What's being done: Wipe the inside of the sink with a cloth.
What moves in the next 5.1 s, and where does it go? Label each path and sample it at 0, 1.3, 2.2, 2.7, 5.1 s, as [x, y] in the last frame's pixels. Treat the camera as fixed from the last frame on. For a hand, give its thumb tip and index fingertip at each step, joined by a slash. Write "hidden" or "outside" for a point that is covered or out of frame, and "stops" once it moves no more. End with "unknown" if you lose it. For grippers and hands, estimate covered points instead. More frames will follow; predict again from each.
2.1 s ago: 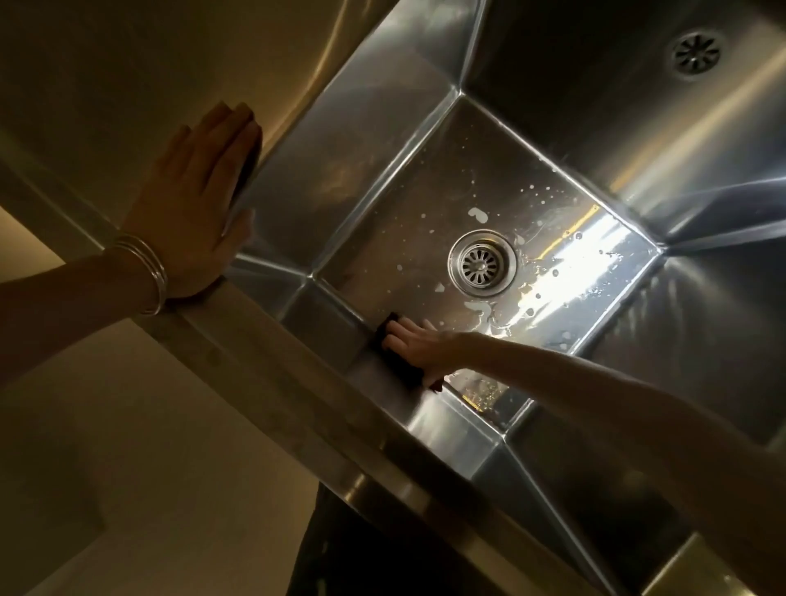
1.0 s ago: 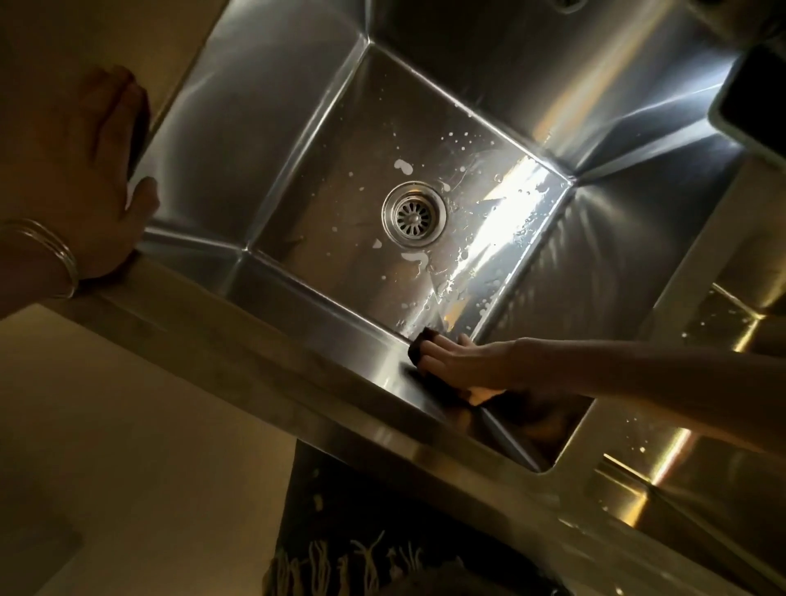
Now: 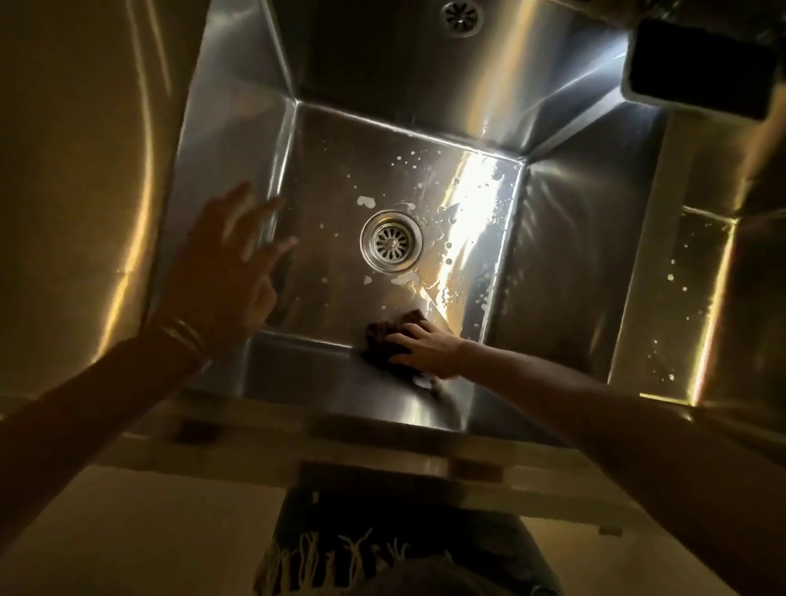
brown cleaning cloth: [397, 340] [415, 339] [574, 260] [603, 281] hidden
left hand: [271, 273]/[287, 229] [402, 341]/[435, 345] [574, 273]/[591, 220] [598, 292]/[617, 255] unknown
right hand: [420, 361]/[387, 352] [442, 473]/[445, 410] [435, 478]/[438, 414] [436, 477]/[439, 413] unknown

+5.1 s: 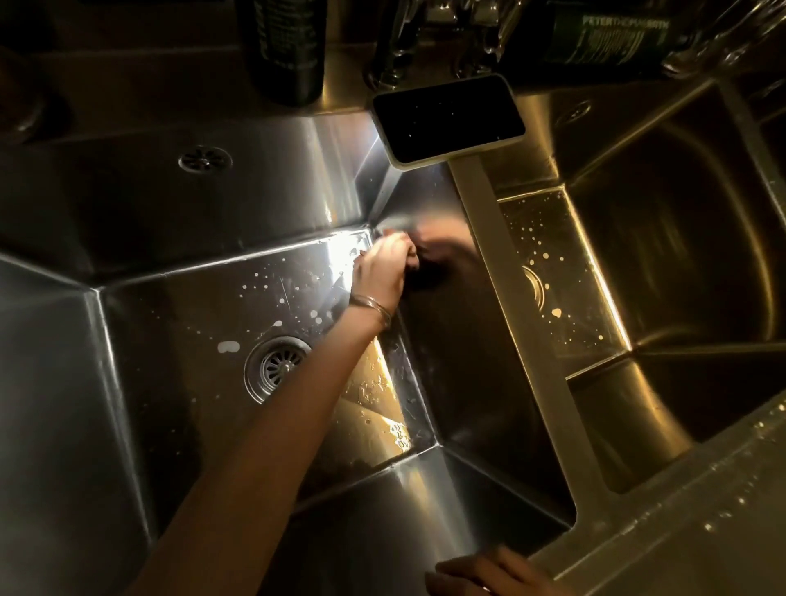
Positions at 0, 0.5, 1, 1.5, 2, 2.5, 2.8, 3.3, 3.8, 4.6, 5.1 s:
brown cleaning cloth: hidden hidden [373, 319] [366, 319] [370, 336] [349, 337] [347, 333] [353, 398] [349, 417] [388, 459] [364, 416]

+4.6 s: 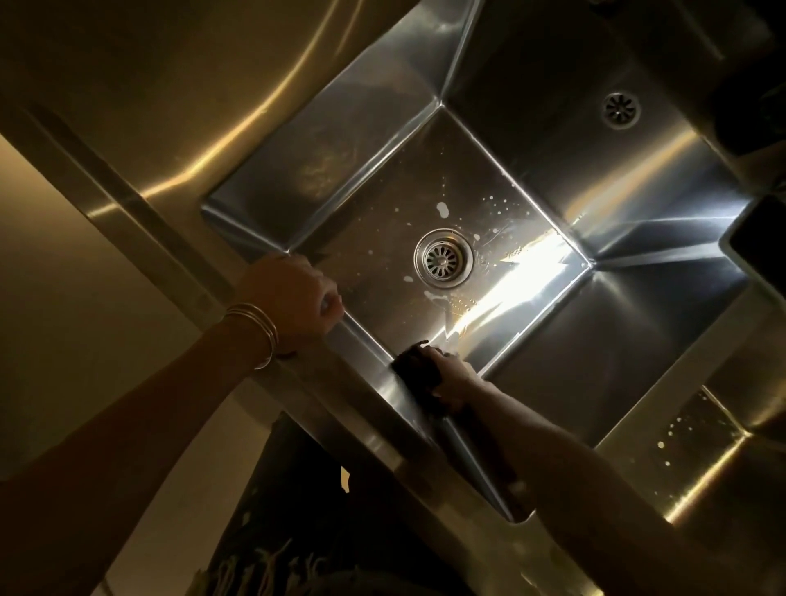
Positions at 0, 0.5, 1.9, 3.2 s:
brown cleaning cloth: [421, 374] [443, 338] [471, 329] [387, 294]
left hand: [344, 292]/[329, 301] [341, 292]/[326, 298] [342, 293]/[321, 308] [436, 147]/[465, 134]
right hand: [430, 390]/[422, 350] [444, 370]/[442, 322] [462, 363]/[466, 317] [391, 300]/[375, 277]

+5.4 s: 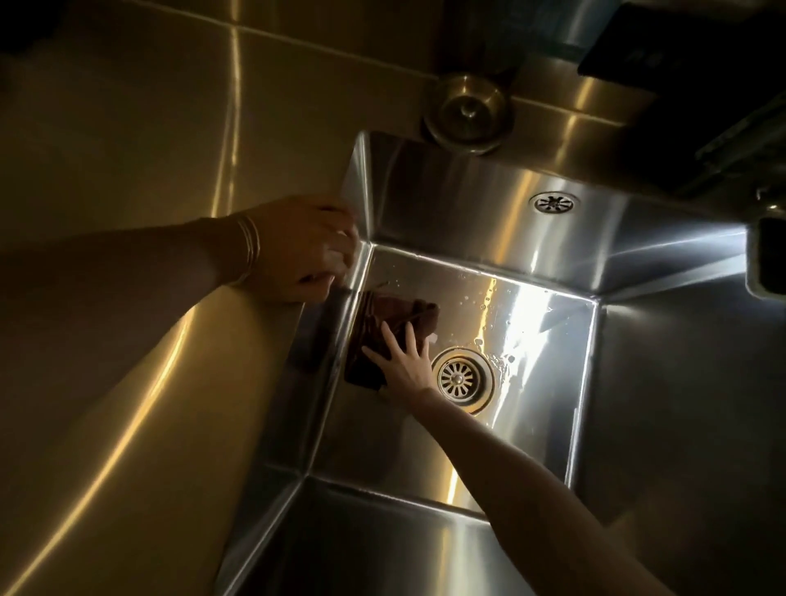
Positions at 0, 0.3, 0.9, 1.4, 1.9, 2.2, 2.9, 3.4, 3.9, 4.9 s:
brown cleaning cloth: [391, 334] [407, 285] [421, 299] [450, 292] [500, 312] [522, 312] [523, 327] [514, 371] [542, 423] [515, 382]
left hand: [328, 283]/[329, 275] [333, 275]/[328, 279] [328, 277]/[328, 283] [334, 271]/[325, 274] [333, 272]/[329, 276] [329, 282]/[328, 282] [327, 281]/[323, 282] [335, 278]/[327, 271] [437, 422]/[463, 393] [409, 589]/[405, 552]
right hand: [380, 384]/[365, 345] [401, 326]/[388, 281] [400, 341]/[405, 294] [431, 332]/[434, 289] [470, 349]/[481, 308] [501, 335]/[508, 299] [507, 353]/[507, 315] [497, 401]/[496, 360] [502, 503]/[493, 432] [495, 422]/[477, 365]

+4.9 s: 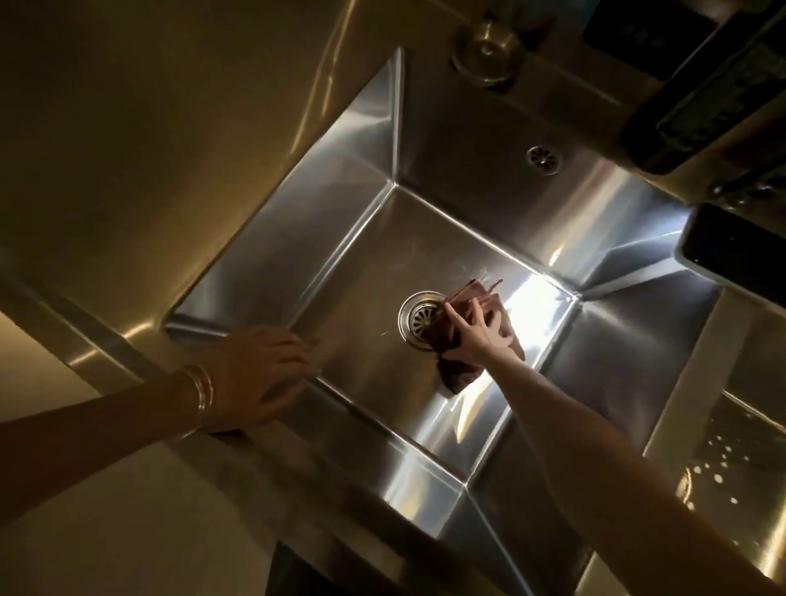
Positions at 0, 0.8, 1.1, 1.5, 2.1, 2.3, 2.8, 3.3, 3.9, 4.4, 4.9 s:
brown cleaning cloth: [472, 332] [437, 262] [444, 254] [434, 252] [456, 363] [444, 373] [455, 261] [362, 363] [456, 417] [487, 376] [458, 357]
left hand: [308, 383]/[318, 375] [295, 388]/[311, 387] [293, 391]/[312, 390] [293, 397]/[311, 395] [297, 386]/[308, 392] [298, 387]/[308, 393] [296, 392]/[307, 395] [295, 385]/[305, 391] [297, 384]/[303, 391] [297, 387]/[298, 395] [296, 389]/[293, 399]
right hand: [442, 358]/[444, 308] [423, 293]/[412, 256] [438, 279]/[420, 251] [433, 284]/[414, 251] [453, 387]/[442, 351] [445, 393]/[443, 353] [428, 265]/[455, 238] [370, 392]/[352, 379] [476, 430]/[454, 415] [468, 395]/[477, 347] [439, 379]/[439, 348]

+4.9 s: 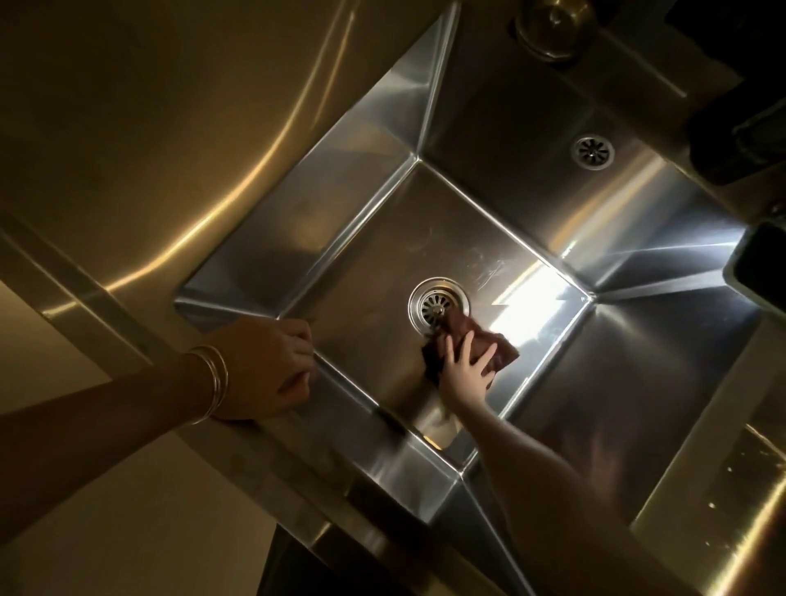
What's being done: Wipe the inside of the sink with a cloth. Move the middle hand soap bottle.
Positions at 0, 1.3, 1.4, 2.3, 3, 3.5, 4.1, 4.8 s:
brown cleaning cloth: [467, 348] [431, 237] [474, 247] [467, 454] outside outside outside outside
left hand: [311, 378]/[305, 386] [304, 383]/[327, 368] [306, 379]/[328, 368] [315, 371]/[336, 366] [464, 466]/[519, 449] outside/[626, 595] outside outside
right hand: [444, 368]/[448, 337] [424, 262]/[407, 236] [464, 271]/[448, 242] [459, 456]/[444, 417] outside outside outside outside

